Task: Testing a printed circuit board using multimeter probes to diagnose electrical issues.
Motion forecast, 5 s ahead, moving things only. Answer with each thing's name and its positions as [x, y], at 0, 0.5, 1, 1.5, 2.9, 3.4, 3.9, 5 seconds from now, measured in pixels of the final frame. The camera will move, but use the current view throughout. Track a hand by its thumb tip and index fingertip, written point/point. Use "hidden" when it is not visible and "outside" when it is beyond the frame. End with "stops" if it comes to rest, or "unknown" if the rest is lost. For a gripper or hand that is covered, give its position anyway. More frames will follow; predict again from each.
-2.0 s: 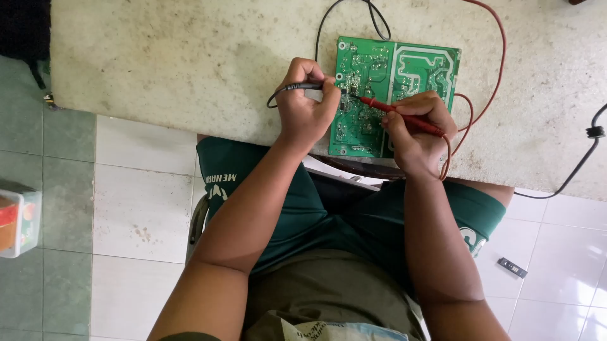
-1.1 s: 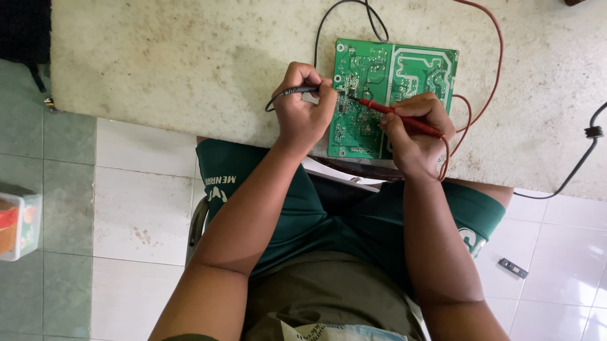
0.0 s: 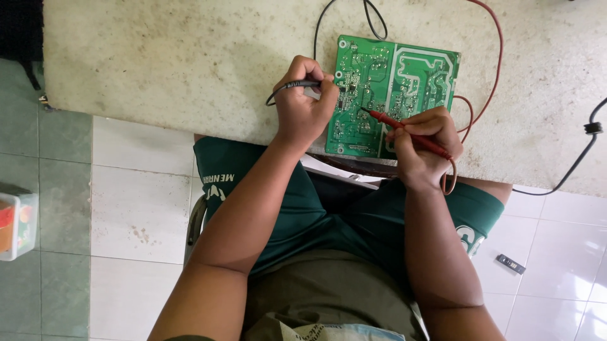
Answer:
left hand: [329, 77]/[320, 79] [329, 75]/[320, 79] [329, 75]/[320, 79] [329, 75]/[320, 79] [337, 91]/[326, 93] [339, 90]/[329, 93] [339, 91]/[330, 92] [337, 88]/[331, 88]

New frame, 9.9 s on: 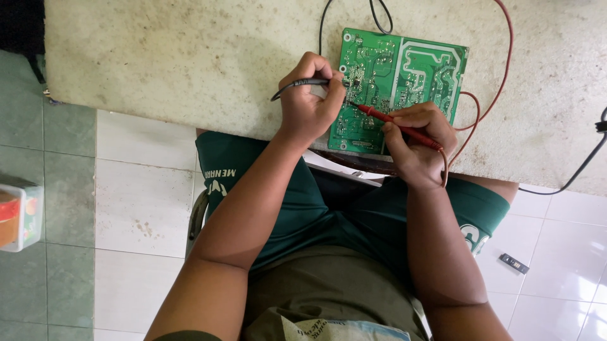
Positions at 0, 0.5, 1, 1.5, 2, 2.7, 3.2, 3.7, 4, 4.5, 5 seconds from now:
black multimeter probe: [318, 81] [323, 86] [324, 85] [324, 85] [324, 85] [324, 85] [324, 85] [322, 88] [325, 93] [336, 104] [341, 111]
red multimeter probe: [398, 124] [398, 124] [398, 124] [398, 124] [422, 114] [417, 98] stops
left hand: [339, 74]/[328, 79] [342, 78]/[334, 80] [342, 79]/[335, 79] [343, 78]/[335, 79] [343, 79]/[336, 78] [342, 79]/[336, 78] [342, 80]/[335, 79] [341, 80]/[333, 81] [344, 83]/[337, 84] [352, 90]/[347, 93] [350, 92]/[349, 95]
right hand: [388, 125]/[400, 125] [388, 125]/[400, 125] [389, 123]/[401, 125] [389, 124]/[400, 124] [416, 110]/[428, 113] [413, 94]/[423, 95] stops

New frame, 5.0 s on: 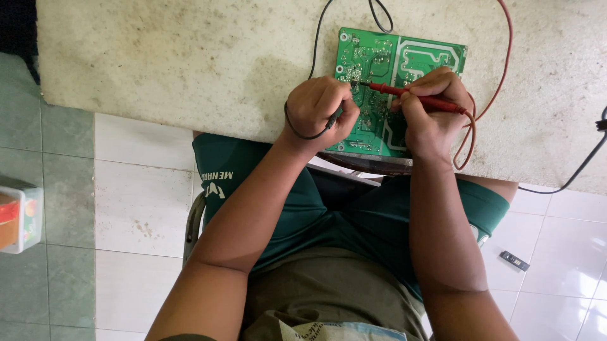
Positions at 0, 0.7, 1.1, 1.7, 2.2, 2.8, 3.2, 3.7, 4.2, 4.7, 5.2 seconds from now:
red multimeter probe: [414, 97] [415, 97] [415, 97] [430, 101] stops
right hand: [409, 94]/[417, 94] [409, 93]/[419, 94] [408, 93]/[418, 94] [428, 96]/[438, 97] stops

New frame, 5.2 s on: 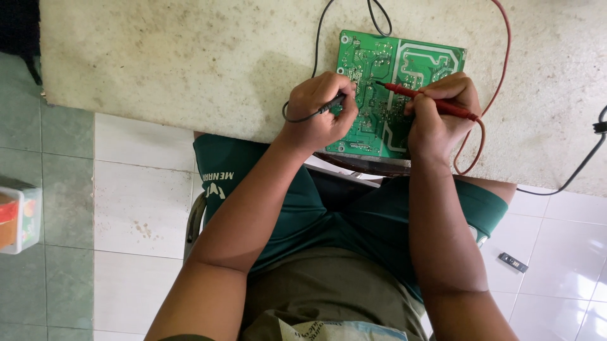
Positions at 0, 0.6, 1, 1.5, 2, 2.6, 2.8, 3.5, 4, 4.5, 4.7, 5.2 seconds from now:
black multimeter probe: [335, 101] [336, 99] [334, 98] [335, 99] [334, 99] [334, 97] [323, 91] [329, 98] stops
red multimeter probe: [427, 100] [429, 110] [427, 108] [427, 107] [427, 107] [427, 105] [427, 106] [428, 105] [426, 105] [439, 112] [455, 120] [479, 113]
right hand: [425, 96]/[434, 96] [425, 104]/[435, 106] [422, 103]/[431, 104] [421, 103]/[431, 104] [421, 103]/[431, 103] [421, 102]/[431, 103] [421, 102]/[432, 103] [422, 103]/[431, 102] [421, 103]/[431, 103] [436, 108]/[444, 109] [455, 118]/[463, 116] [482, 110]/[492, 109]

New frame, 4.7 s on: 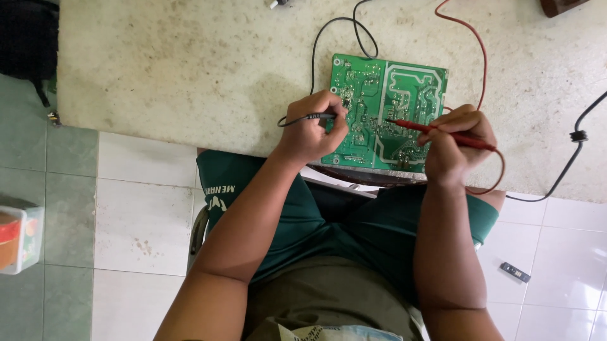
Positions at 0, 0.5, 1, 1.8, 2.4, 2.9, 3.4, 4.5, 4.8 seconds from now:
red multimeter probe: [442, 134] [464, 127] stops
right hand: [441, 132]/[449, 131] [467, 125]/[476, 124] [466, 123]/[473, 123] stops

